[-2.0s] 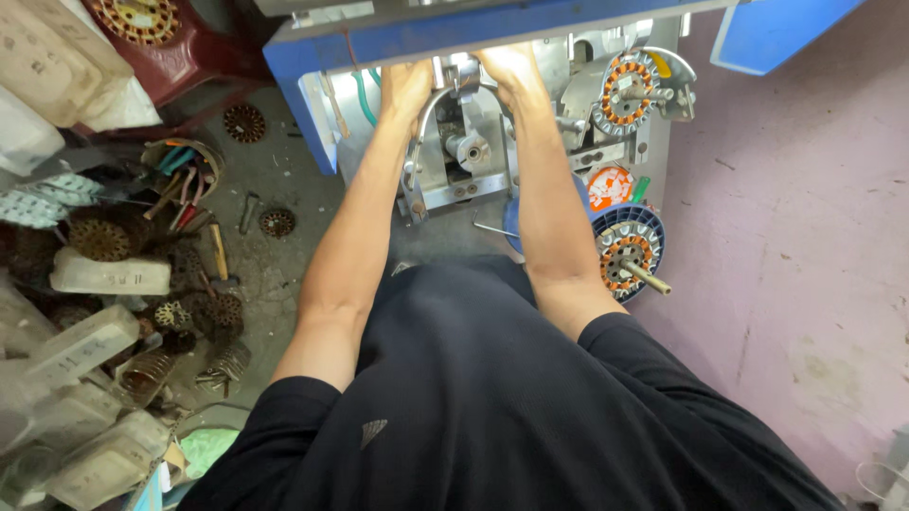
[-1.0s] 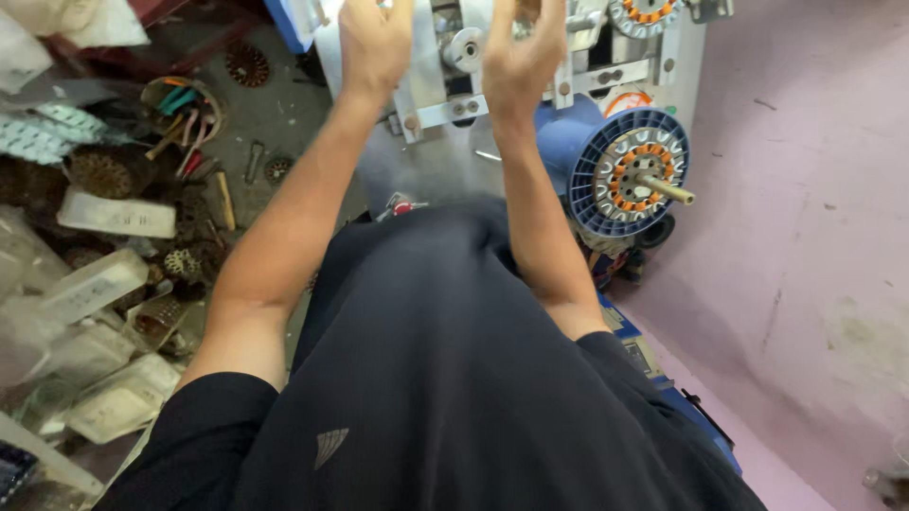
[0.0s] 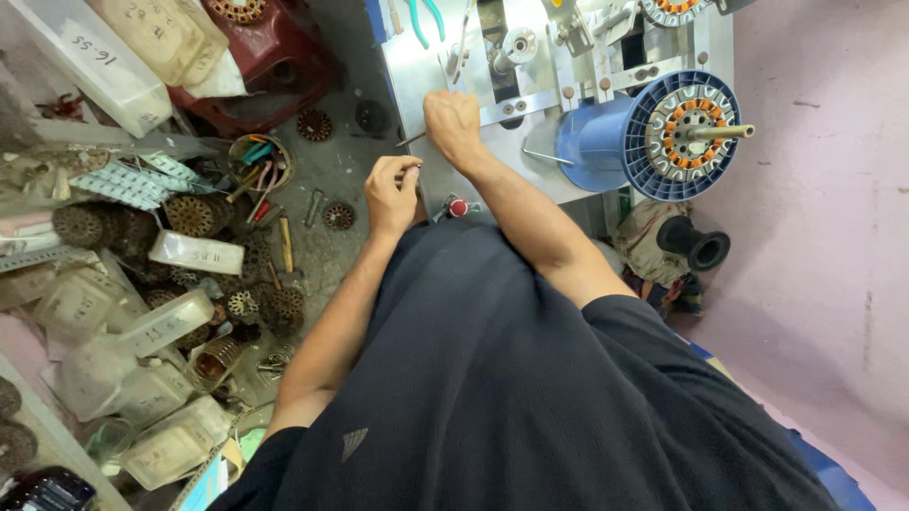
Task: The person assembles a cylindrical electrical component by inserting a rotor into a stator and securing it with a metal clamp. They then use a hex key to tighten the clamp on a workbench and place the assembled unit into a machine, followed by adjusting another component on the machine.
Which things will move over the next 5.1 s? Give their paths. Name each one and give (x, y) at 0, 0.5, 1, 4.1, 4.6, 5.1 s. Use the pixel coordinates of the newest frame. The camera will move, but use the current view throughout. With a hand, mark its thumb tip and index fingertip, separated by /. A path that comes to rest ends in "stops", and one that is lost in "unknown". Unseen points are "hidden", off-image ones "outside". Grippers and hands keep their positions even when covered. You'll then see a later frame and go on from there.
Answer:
right hand: (435, 114)/(436, 116) (439, 129)/(447, 133) (436, 124)/(440, 127) unknown

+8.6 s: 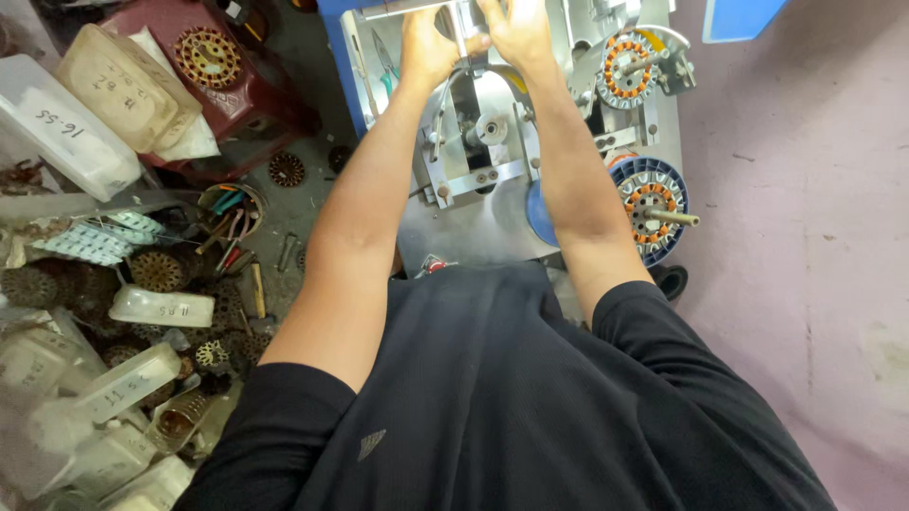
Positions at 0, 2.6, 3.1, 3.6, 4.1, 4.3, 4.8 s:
copper-wound stator with shaft: (648, 213) (648, 213) (648, 213) (675, 201) (514, 118) (498, 110) (499, 102)
left hand: (487, 42)/outside (436, 136)/(426, 114) (455, 251)/(436, 242) (469, 272)/(453, 257) (499, 212)/(466, 168) (516, 167)/(458, 108) (511, 128)/(455, 88)

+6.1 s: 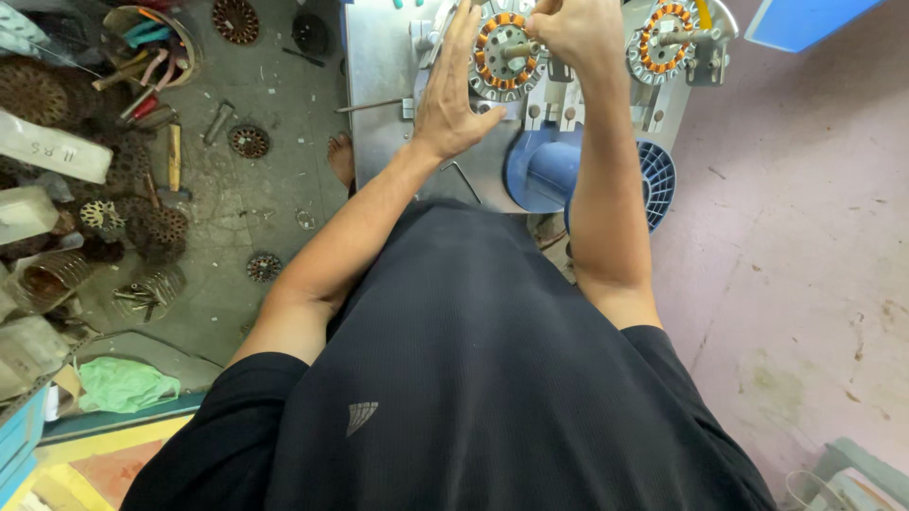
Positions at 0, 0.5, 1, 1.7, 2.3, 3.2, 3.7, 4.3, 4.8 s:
copper-wound stator with shaft: (504, 51) (504, 59) (498, 68) (525, 85) stops
metal hex key: (466, 180) (466, 180) (466, 180) (480, 168) (485, 147) (475, 148) (469, 146) (483, 148) (477, 153)
left hand: (504, 110)/(474, 13) (507, 100)/(466, 30) (513, 113)/(463, 38) (473, 157)/(465, 144) (497, 114)/(494, 107) (496, 113)/(492, 111) (499, 109)/(495, 108) stops
right hand: (531, 28)/(539, 24) (511, 89)/(516, 80) unknown

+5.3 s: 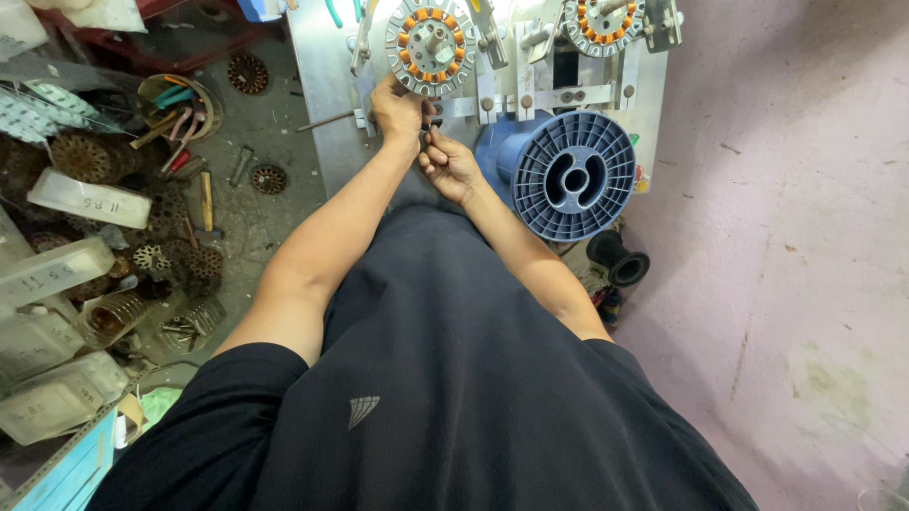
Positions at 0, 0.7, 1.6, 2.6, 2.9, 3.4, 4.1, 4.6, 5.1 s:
metal hex key: (429, 136) (440, 121) (450, 124) (453, 112) (449, 109) (435, 104) (443, 107) (443, 118) (452, 117)
left hand: (425, 84)/(423, 80) (423, 79)/(424, 73) (458, 81)/(388, 13) (431, 95)/(432, 91) (428, 81)/(428, 74) (426, 74)/(421, 73) (421, 80)/(417, 71) (433, 64)/(385, 42) (423, 70)/(409, 58)
right hand: (437, 127)/(430, 140) (436, 122)/(446, 131) (457, 109)/(444, 119) (467, 117)/(463, 130) (453, 118)/(456, 110) (444, 125)/(438, 102) (464, 126)/(460, 123) (459, 126)/(457, 127) (470, 131)/(467, 132)

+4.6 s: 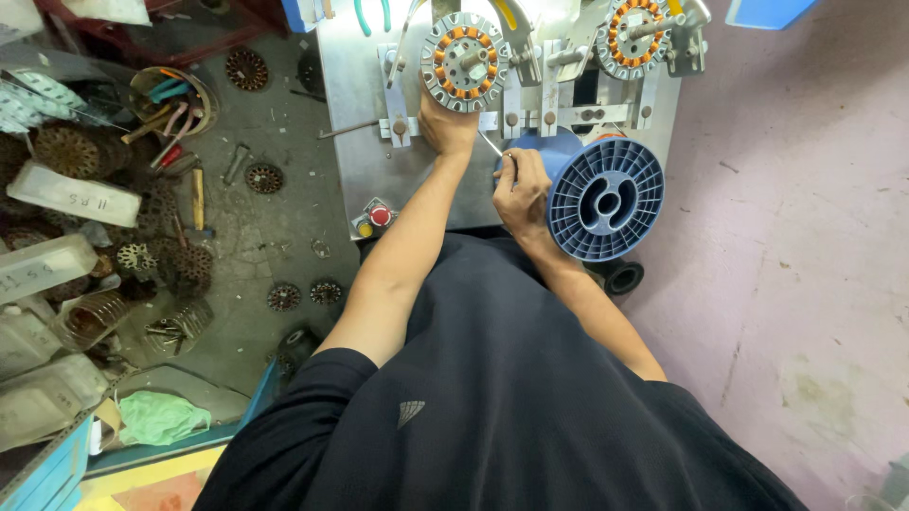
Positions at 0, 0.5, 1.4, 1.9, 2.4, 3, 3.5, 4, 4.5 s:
copper-wound stator with shaft: (464, 62) (464, 62) (464, 62) (464, 62) (464, 62) (478, 57) (469, 58) (457, 43) (457, 43)
metal hex key: (491, 145) (499, 144) (462, 127) (456, 124) hidden hidden hidden (456, 161) (447, 144)
left hand: (476, 90)/(431, 66) (469, 96)/(456, 84) (452, 102)/(448, 87) (452, 100)/(453, 79) (485, 114)/(435, 30) (508, 105)/(467, 14) (503, 108)/(460, 12) (471, 122)/(435, 61) (384, 201)/(382, 178)
right hand: (506, 154)/(504, 155) (516, 159)/(511, 159) (462, 146)/(462, 135) (456, 142)/(456, 131) (465, 138)/(456, 141) (473, 139)/(463, 127) (447, 135)/(441, 126) (467, 153)/(459, 153) (462, 161)/(472, 147)

